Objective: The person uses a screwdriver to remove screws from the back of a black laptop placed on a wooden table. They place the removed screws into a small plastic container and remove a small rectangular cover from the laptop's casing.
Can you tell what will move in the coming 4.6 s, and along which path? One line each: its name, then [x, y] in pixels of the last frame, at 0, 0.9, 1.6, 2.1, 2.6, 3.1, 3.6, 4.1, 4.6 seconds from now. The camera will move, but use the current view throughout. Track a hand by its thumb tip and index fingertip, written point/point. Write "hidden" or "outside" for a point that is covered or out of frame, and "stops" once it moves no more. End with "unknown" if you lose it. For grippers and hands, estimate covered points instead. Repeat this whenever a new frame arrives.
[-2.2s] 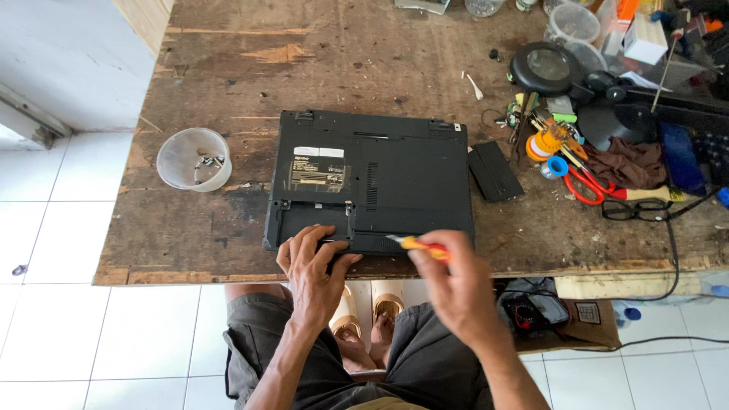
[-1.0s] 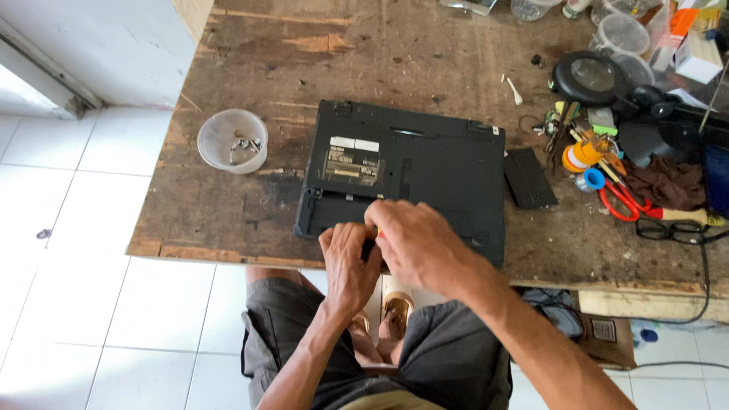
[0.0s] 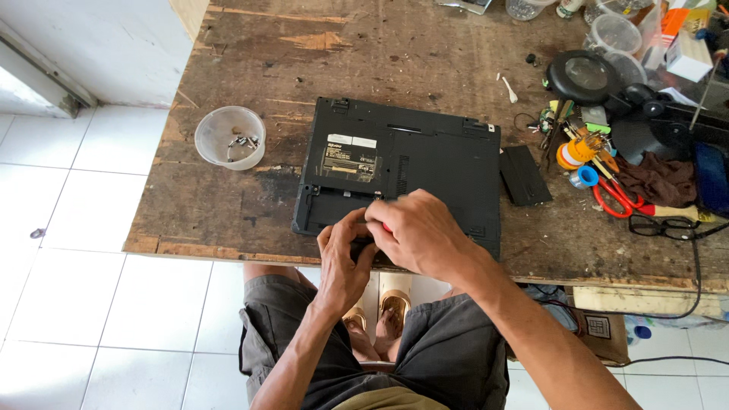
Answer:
red and yellow screwdriver: [385, 228] [388, 226] [393, 221] [391, 225] [400, 220] [403, 219] [426, 216] [431, 219] [432, 213]
left hand: [377, 248]/[366, 210] [377, 246]/[363, 205] [380, 245]/[376, 236] [375, 242]/[374, 239] [378, 251]/[371, 235] [377, 242]/[374, 237] [365, 243]/[368, 246] [361, 242]/[365, 240] [361, 240]/[367, 238]
right hand: [371, 225]/[374, 226] [388, 236]/[378, 216] [385, 227]/[381, 215] [387, 233]/[380, 216] [389, 224]/[387, 209] [395, 222]/[392, 202] [421, 214]/[419, 193] [426, 219]/[428, 201] [430, 213]/[433, 201]

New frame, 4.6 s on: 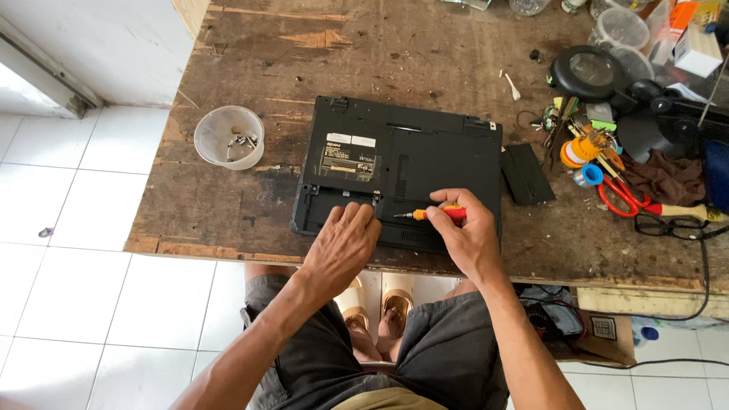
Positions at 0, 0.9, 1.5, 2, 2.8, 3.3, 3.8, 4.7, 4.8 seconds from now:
red and yellow screwdriver: [433, 213] [406, 234] [412, 231] [430, 230] [431, 234] [417, 241] [398, 237] [398, 224] [394, 225]
left hand: [361, 241]/[367, 238] [380, 249]/[371, 234] [374, 240]/[372, 240] [371, 237]/[373, 240] [366, 239]/[369, 238] [368, 233]/[368, 229] [370, 240]/[366, 238] stops
right hand: [430, 213]/[434, 201] [398, 232]/[399, 213] [401, 230]/[402, 211] [426, 230]/[426, 213] [426, 230]/[429, 215] [405, 243]/[408, 234] [390, 235]/[390, 236] [381, 223]/[386, 217] [389, 232]/[385, 216]

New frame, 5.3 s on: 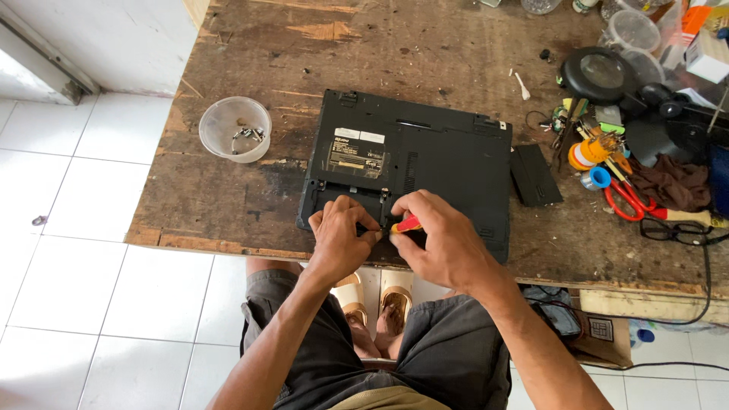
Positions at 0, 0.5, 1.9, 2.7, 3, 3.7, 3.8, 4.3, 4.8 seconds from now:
red and yellow screwdriver: [404, 225] [410, 223] [426, 236] [517, 240] [434, 216] [409, 210] [406, 210] [399, 204] [391, 197]
black laptop: [408, 173] [408, 173] [408, 173] [408, 157] stops
left hand: [378, 238]/[373, 234] [377, 238]/[376, 232] [365, 235]/[374, 235] [380, 224]/[371, 215] [381, 222]/[371, 216] [377, 232]/[372, 213] [379, 231]/[374, 212] [371, 231]/[374, 211] [370, 234]/[374, 212]
right hand: [395, 240]/[392, 212] [408, 226]/[403, 215] [425, 238]/[422, 223] [512, 240]/[526, 231] [423, 222]/[433, 208] [400, 215]/[404, 205] [400, 213]/[402, 204] [376, 192]/[384, 200] [381, 202]/[380, 189]

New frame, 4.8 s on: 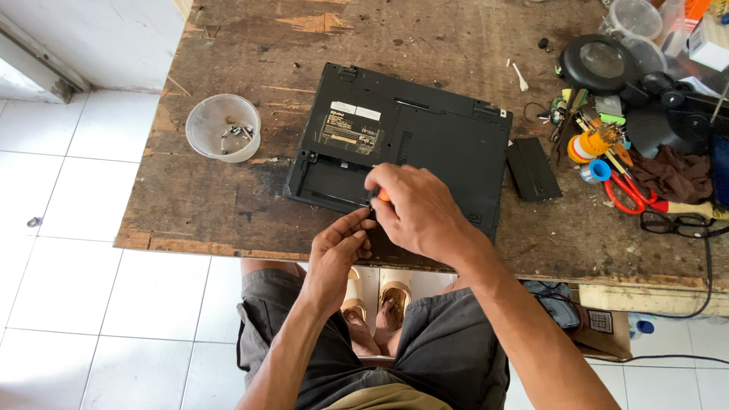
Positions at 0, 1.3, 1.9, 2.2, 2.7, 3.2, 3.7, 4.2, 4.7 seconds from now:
red and yellow screwdriver: [383, 197] [388, 198] [420, 199] [444, 202] [477, 218] [509, 228] [525, 254] [474, 230] [454, 220]
left hand: [363, 234]/[367, 211] [363, 235]/[367, 211] [373, 224]/[375, 216] [349, 200]/[352, 191] [359, 195]/[359, 197] [225, 132]/[220, 134] [413, 226]/[416, 198] [430, 233]/[421, 209] [441, 232]/[445, 232]
right hand: [373, 202]/[372, 188] [374, 210]/[375, 184] [410, 188]/[411, 189] [443, 191]/[440, 189] [482, 207]/[481, 204] [513, 223]/[515, 220] [521, 252]/[530, 248] [460, 224]/[468, 228] [443, 214]/[447, 215]

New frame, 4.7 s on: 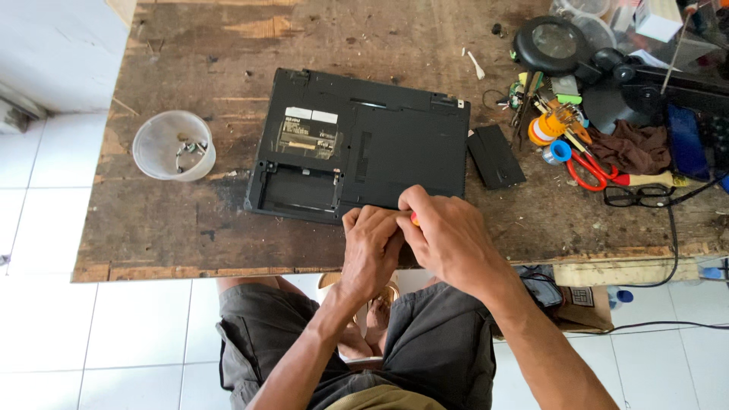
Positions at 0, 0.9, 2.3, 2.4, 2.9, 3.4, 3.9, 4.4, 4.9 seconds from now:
red and yellow screwdriver: [415, 219] [418, 214] [432, 213] [425, 217] stops
left hand: [407, 231]/[410, 230] [411, 237]/[400, 222] [414, 236]/[404, 223] [414, 235]/[405, 222] [408, 231]/[405, 220] [416, 220]/[395, 203] [409, 235]/[401, 221] stops
right hand: [403, 214]/[407, 214] [410, 220]/[408, 205] [410, 211]/[414, 204] [430, 228]/[418, 210] [403, 225]/[409, 199] [403, 210]/[434, 217] [431, 229]/[420, 210] [418, 226]/[414, 205] [421, 222]/[416, 202]

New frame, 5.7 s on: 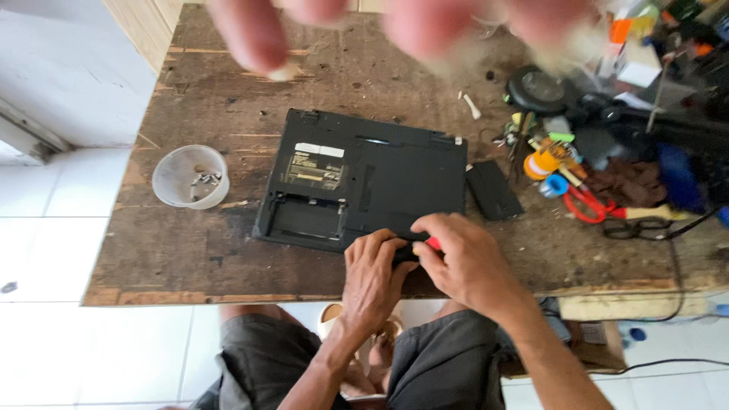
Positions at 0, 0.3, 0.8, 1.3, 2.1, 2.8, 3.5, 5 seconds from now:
red and yellow screwdriver: [432, 244] [438, 240] [429, 243] [427, 243] [431, 243] [499, 265] [493, 262] [482, 255]
left hand: [414, 265]/[403, 247] [414, 262]/[404, 245] [414, 263]/[403, 246] [413, 264]/[402, 244] [413, 263]/[403, 243] [414, 264]/[403, 232] [462, 270]/[461, 255] [463, 268]/[460, 258]
right hand: [418, 241]/[413, 232] [415, 239]/[428, 240] [418, 241]/[415, 226] [424, 254]/[418, 233] [425, 246]/[421, 227] [495, 259]/[499, 263] [480, 257]/[489, 261] [461, 249]/[465, 246]

